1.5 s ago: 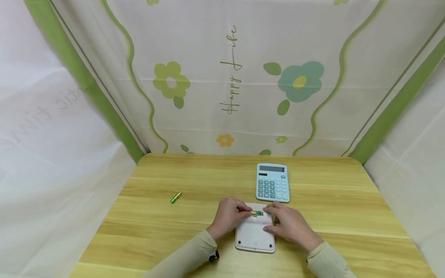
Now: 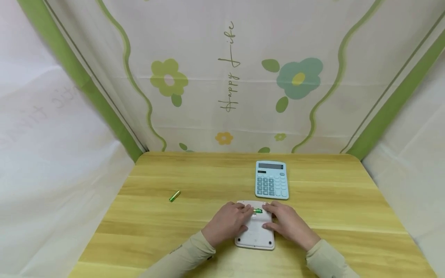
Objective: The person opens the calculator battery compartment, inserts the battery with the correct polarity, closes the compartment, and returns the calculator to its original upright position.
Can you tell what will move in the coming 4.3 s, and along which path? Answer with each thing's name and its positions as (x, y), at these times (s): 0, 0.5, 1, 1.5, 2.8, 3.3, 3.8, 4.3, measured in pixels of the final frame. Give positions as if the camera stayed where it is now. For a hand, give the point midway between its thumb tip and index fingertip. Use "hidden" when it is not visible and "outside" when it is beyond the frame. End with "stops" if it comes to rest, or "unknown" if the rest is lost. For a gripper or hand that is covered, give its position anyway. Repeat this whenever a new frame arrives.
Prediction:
pale pink battery cover: hidden hidden hidden hidden (290, 211) (289, 212) (286, 216) (278, 207)
right hand: (264, 219) (264, 219) (264, 220) (264, 219) (292, 207) (291, 215) (289, 217) (279, 212)

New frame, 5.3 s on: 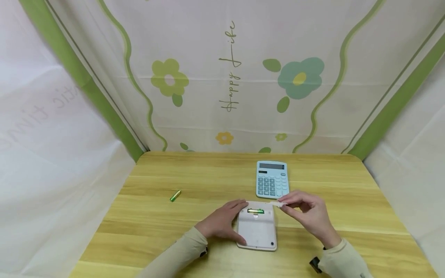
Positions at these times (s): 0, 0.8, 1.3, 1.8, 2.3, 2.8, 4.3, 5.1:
pale pink battery cover: (277, 204) (266, 200) (259, 204) (256, 206) (255, 207) stops
right hand: (284, 209) (267, 205) (260, 211) (255, 216) (253, 216) (254, 216) (258, 221) (258, 222)

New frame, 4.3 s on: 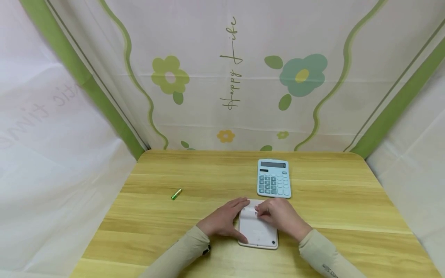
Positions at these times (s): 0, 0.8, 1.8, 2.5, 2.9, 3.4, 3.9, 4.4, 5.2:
pale pink calculator: hidden hidden (258, 224) (258, 224) (258, 224) (258, 224) (260, 222) (263, 220) (267, 218)
pale pink battery cover: (256, 208) (256, 209) (257, 210) (257, 210) (257, 210) (258, 210) (261, 208) (266, 207) hidden
right hand: (259, 219) (260, 220) (271, 220) (270, 221) (270, 220) (272, 217) (274, 217) (274, 217) (272, 213)

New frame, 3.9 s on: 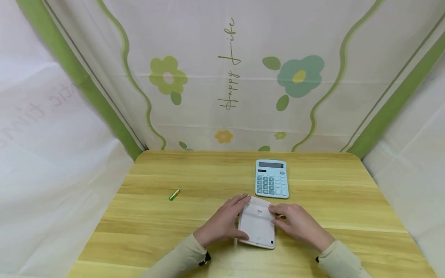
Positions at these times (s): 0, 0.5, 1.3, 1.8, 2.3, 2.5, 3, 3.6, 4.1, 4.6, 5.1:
pale pink calculator: (258, 222) (261, 220) (266, 218) (272, 218) (276, 221) (276, 223) (276, 224) (284, 224) (309, 224) (317, 218) (312, 200)
left hand: (250, 218) (258, 218) (263, 219) (267, 226) (261, 226) (261, 228) (262, 231) (270, 234) (295, 243) (298, 238) (264, 196)
right hand: (272, 217) (272, 217) (270, 213) (278, 204) (286, 210) (289, 213) (288, 214) (295, 211) (322, 209) (331, 201) (326, 188)

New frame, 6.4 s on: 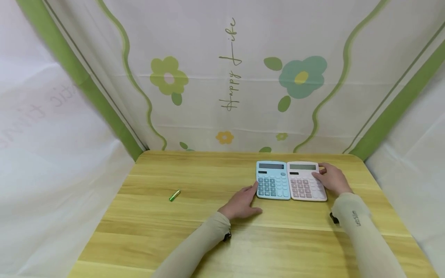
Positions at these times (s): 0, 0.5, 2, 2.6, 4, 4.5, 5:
light blue calculator: (273, 181) (273, 181) (272, 181) (256, 182) (247, 205) (244, 216) (244, 217)
right hand: (319, 170) (318, 169) (280, 168) (265, 170) (258, 191) (257, 203) (257, 203)

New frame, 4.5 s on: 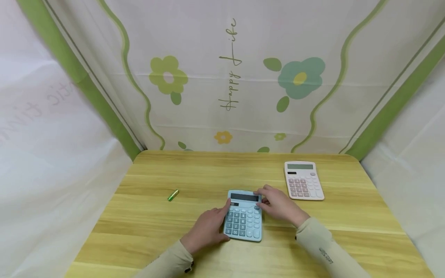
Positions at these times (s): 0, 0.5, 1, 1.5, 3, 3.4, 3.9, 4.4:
light blue calculator: (243, 215) (243, 216) (246, 215) (246, 214) (253, 211) (252, 214) stops
left hand: (230, 222) (229, 222) (232, 218) (235, 215) (253, 216) (252, 217) (251, 219) (246, 220)
right hand: (256, 202) (256, 202) (259, 201) (259, 201) (257, 190) (258, 191) (261, 192) (262, 198)

